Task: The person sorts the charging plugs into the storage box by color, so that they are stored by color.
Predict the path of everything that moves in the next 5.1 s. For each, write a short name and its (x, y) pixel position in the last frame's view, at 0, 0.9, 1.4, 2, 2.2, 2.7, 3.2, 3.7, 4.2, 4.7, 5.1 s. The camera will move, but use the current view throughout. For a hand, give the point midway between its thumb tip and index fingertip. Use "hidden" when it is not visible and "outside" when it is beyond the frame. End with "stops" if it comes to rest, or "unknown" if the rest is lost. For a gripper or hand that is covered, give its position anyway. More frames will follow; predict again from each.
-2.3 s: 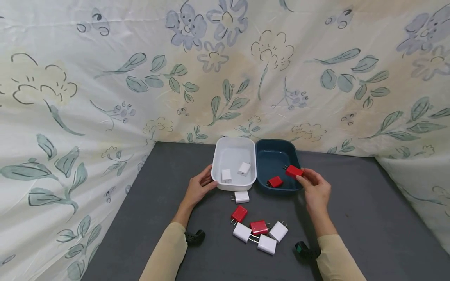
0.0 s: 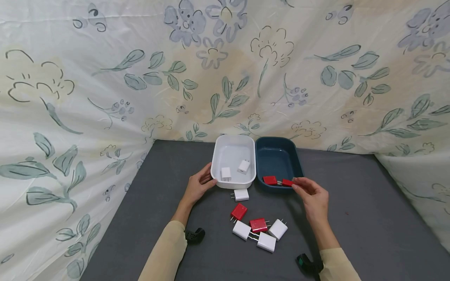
white charging plug: (278, 229) (278, 229) (278, 229) (278, 229) (278, 229) (278, 229) (279, 229) (279, 228) (276, 221) (269, 209) (264, 200)
right hand: (298, 183) (296, 190) (286, 201) (280, 211) (280, 215) (280, 225) (281, 227) (283, 226) (281, 218) (274, 207) (268, 199)

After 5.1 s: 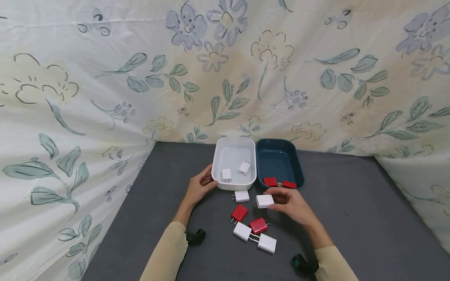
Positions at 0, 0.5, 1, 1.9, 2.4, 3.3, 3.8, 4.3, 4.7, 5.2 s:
white charging plug: (264, 201) (258, 187) (249, 173) (240, 162) (240, 157) (238, 153) (235, 155) (235, 157) (234, 168) (234, 168)
right hand: (269, 200) (261, 186) (253, 172) (245, 162) (244, 156) (241, 153) (238, 155) (239, 157) (241, 154) (241, 154)

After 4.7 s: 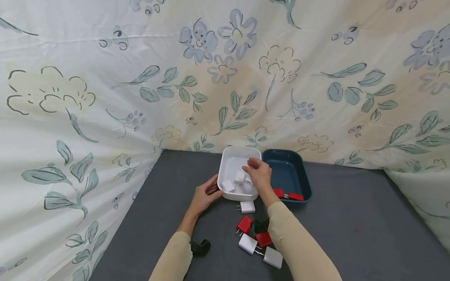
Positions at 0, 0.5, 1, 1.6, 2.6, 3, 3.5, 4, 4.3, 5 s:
right hand: (247, 163) (248, 163) (249, 164) (249, 168) (254, 181) (256, 188) (260, 195) (260, 208) (262, 212) (265, 227)

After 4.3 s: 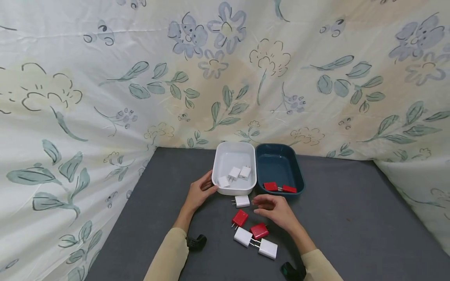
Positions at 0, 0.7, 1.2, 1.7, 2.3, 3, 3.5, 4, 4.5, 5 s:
red charging plug: (259, 231) (259, 231) (259, 230) (259, 230) (258, 229) (258, 225) (261, 214) (260, 207) (260, 201) (263, 190)
right hand: (256, 206) (259, 221) (263, 224) (263, 228) (264, 225) (265, 219) (268, 211) (268, 204) (268, 199) (270, 187)

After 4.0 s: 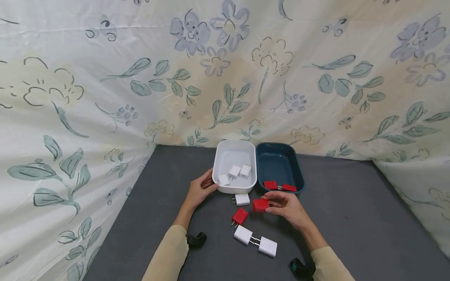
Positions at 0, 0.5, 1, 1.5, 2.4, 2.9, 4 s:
red charging plug: (261, 205) (261, 200) (264, 189) (268, 178) (275, 166) (277, 165) (277, 160)
right hand: (268, 203) (268, 197) (270, 186) (275, 177) (281, 165) (283, 162) (284, 158)

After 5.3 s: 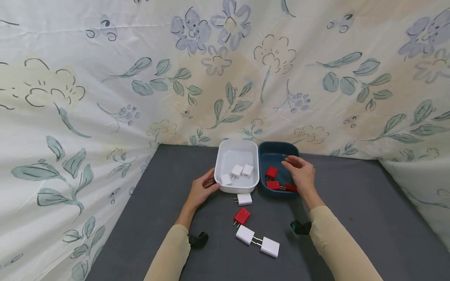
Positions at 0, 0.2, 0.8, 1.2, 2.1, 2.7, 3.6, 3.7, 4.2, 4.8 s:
right hand: (287, 159) (287, 160) (283, 165) (281, 170) (275, 185) (270, 196) (273, 212) (272, 217) (270, 231) (269, 241)

